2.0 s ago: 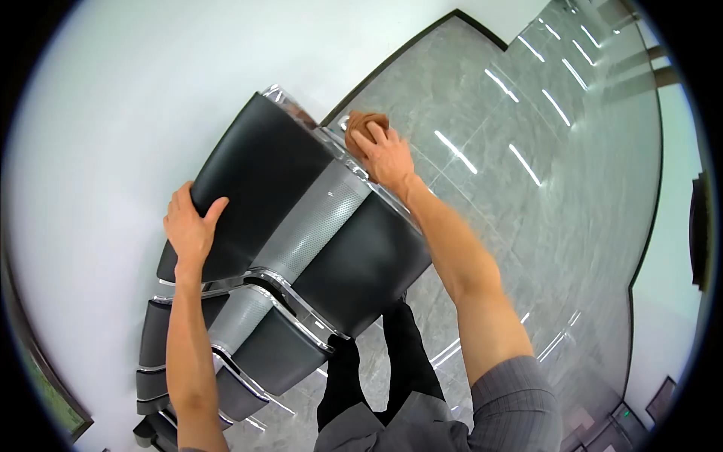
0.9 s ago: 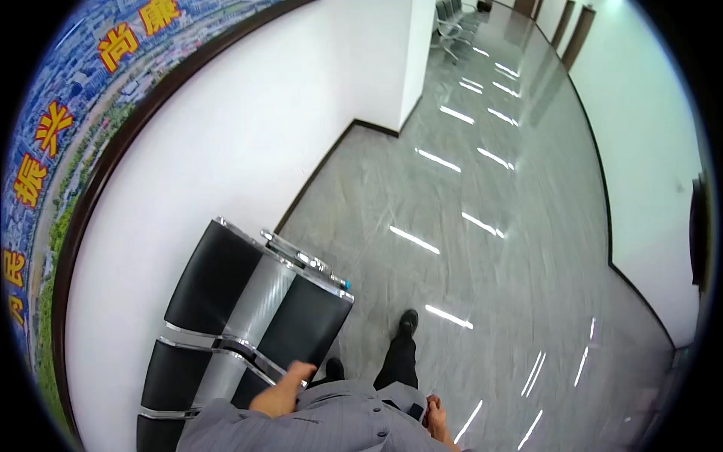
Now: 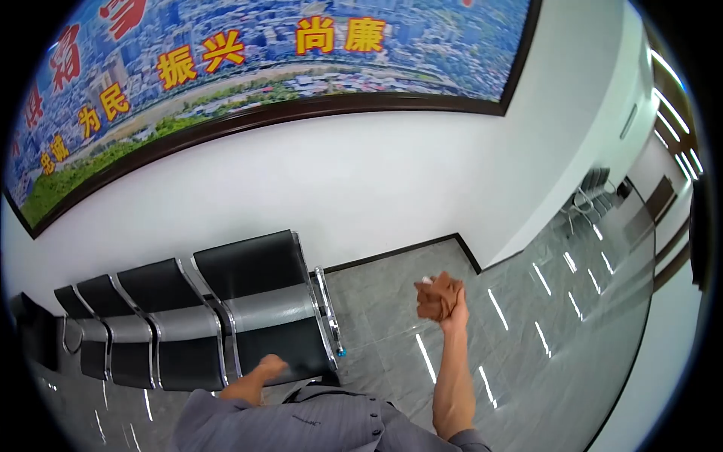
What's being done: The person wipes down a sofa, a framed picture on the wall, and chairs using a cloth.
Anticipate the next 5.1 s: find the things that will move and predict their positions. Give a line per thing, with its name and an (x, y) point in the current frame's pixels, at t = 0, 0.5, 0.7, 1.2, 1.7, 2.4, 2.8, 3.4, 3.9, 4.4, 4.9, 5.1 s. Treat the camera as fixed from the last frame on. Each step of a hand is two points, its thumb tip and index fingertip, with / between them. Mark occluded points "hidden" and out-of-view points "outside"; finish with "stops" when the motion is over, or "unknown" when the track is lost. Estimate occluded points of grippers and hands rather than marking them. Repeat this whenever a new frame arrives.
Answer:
brown cleaning cloth: (437, 297) (375, 79) (307, 98) (451, 104) (486, 102) (305, 91) (294, 108) (200, 133) (157, 149) (129, 162) (71, 198) (62, 205)
left hand: (288, 367)/(284, 368) (270, 293)/(268, 292) (294, 223)/(289, 220) (335, 119)/(330, 94) (344, 124)/(329, 96) (322, 201)/(306, 182) (272, 305)/(252, 295) (233, 373)/(213, 369) (148, 361)/(134, 350) (98, 313)/(87, 298) (60, 267)/(53, 253) (51, 259)/(45, 246)
right hand: (463, 286)/(451, 280) (358, 95)/(364, 91) (319, 110)/(315, 103) (457, 109)/(458, 106) (476, 107)/(481, 101) (297, 100)/(290, 93) (296, 114)/(287, 110) (198, 139)/(189, 139) (160, 155)/(149, 151) (130, 169)/(124, 164) (69, 203)/(65, 202) (60, 212)/(56, 212)

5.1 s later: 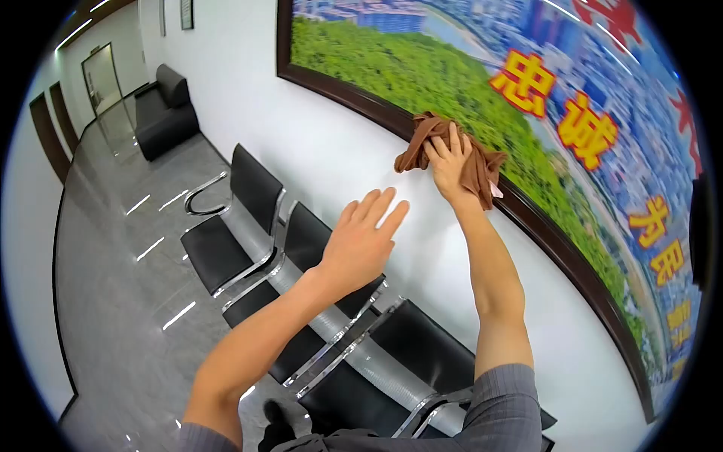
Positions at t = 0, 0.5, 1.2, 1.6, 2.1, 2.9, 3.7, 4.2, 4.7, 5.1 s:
brown cleaning cloth: (454, 153) (367, 103) (305, 14) (289, 48) (349, 94) (592, 282) outside outside outside (631, 331)
left hand: (384, 240)/(400, 202) (304, 162)/(311, 134) (251, 135)/(254, 115) (263, 145)/(268, 126) (305, 157)/(314, 136) (458, 204)/(477, 162) (461, 194)/(479, 163) outside outside (643, 332)/(629, 321)
right hand: (436, 154)/(426, 139) (352, 107)/(342, 99) (287, 6)/outside (288, 42)/(284, 36) (338, 98)/(334, 91) (579, 277)/(600, 267) outside outside outside outside

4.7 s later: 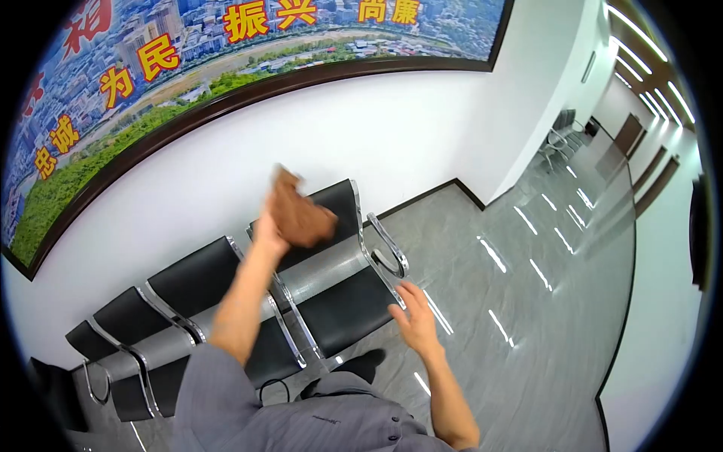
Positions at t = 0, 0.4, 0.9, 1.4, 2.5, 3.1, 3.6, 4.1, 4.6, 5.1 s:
brown cleaning cloth: (297, 215) (228, 90) (328, 71) (406, 62) (510, 32) (501, 35) (500, 78) (509, 77) (525, 163) (567, 173)
left hand: (275, 187)/(295, 185) (230, 77)/(224, 90) (350, 68)/(335, 73) (414, 64)/(406, 57) (510, 32)/(512, 30) (504, 40)/(510, 36) (502, 80)/(505, 78) (514, 81)/(512, 78) (528, 156)/(526, 163) (570, 170)/(566, 175)
right hand: (391, 309)/(398, 288) (478, 263)/(479, 255) (464, 163)/(462, 150) (483, 106)/(480, 94) (517, 97)/(515, 90) (517, 102)/(515, 96) (528, 135)/(527, 131) (527, 141)/(526, 138) (534, 157)/(537, 158) (572, 172)/(567, 173)

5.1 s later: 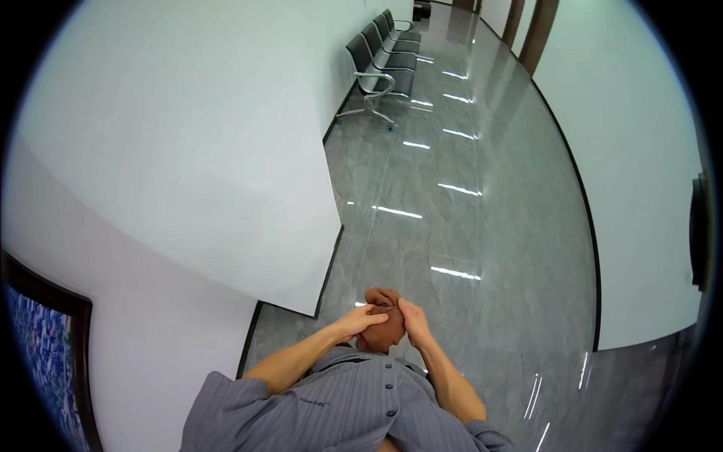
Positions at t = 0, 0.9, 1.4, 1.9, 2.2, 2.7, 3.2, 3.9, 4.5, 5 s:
brown cleaning cloth: (382, 320) (434, 140) (417, 100) (389, 66) (394, 71) (389, 58) (363, 73) (396, 70) (388, 73) (392, 81)
left hand: (385, 315)/(385, 310) (425, 135)/(425, 137) (407, 104)/(409, 109) (389, 64)/(389, 66) (400, 76)/(400, 76) (385, 61)/(384, 62) (373, 84)/(371, 86) (383, 68)/(381, 68) (381, 74)/(379, 74) (381, 76)/(378, 76)
right hand: (398, 301)/(387, 303) (446, 145)/(443, 148) (426, 87)/(420, 88) (398, 65)/(393, 66) (403, 61)/(398, 64) (389, 58)/(389, 59) (359, 74)/(356, 69) (400, 68)/(400, 66) (384, 72)/(382, 71) (390, 81)/(387, 82)

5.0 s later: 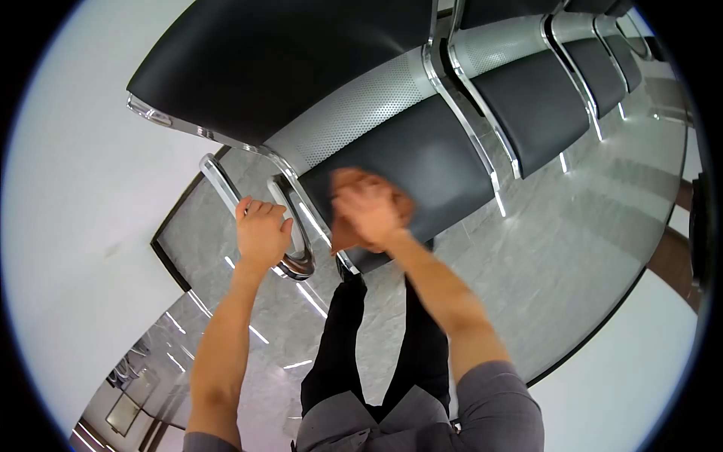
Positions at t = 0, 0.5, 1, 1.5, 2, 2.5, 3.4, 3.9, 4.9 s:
brown cleaning cloth: (368, 208) (402, 232) (537, 110) (549, 72) (527, 136) outside (421, 41) (322, 63) outside
left hand: (289, 221)/(284, 210) (297, 220)/(289, 207) (454, 144)/(430, 109) (466, 144)/(435, 103) (468, 141)/(436, 103) (370, 59)/(342, 29) outside outside outside
right hand: (355, 210)/(346, 201) (397, 250)/(390, 244) (541, 112)/(543, 106) (570, 83)/(566, 75) (524, 127)/(522, 120) outside (340, 64)/(353, 55) (351, 16)/(348, 14) outside

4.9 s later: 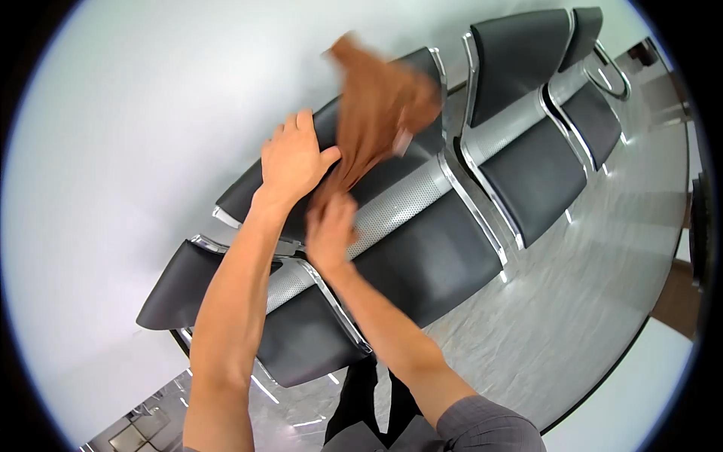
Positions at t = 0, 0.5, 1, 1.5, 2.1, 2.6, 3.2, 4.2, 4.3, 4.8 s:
brown cleaning cloth: (375, 113) (448, 163) (346, 258) (453, 286) (489, 275) (573, 196) (499, 140) (566, 128) (569, 138) (586, 170)
left hand: (337, 148)/(304, 116) (344, 145)/(318, 121) (347, 143)/(324, 122) (351, 141)/(325, 121) (356, 131)/(334, 113) (440, 65)/(407, 56) (442, 64)/(409, 61) (412, 56)/(397, 59) (410, 56)/(394, 61) (495, 9)/outside
right hand: (317, 208)/(331, 189) (436, 147)/(447, 143) (363, 242)/(362, 235) (437, 303)/(452, 295) (486, 278)/(489, 272) (554, 197)/(556, 185) (487, 170)/(481, 163) (559, 125)/(557, 123) (561, 143)/(560, 142) (585, 168)/(585, 161)

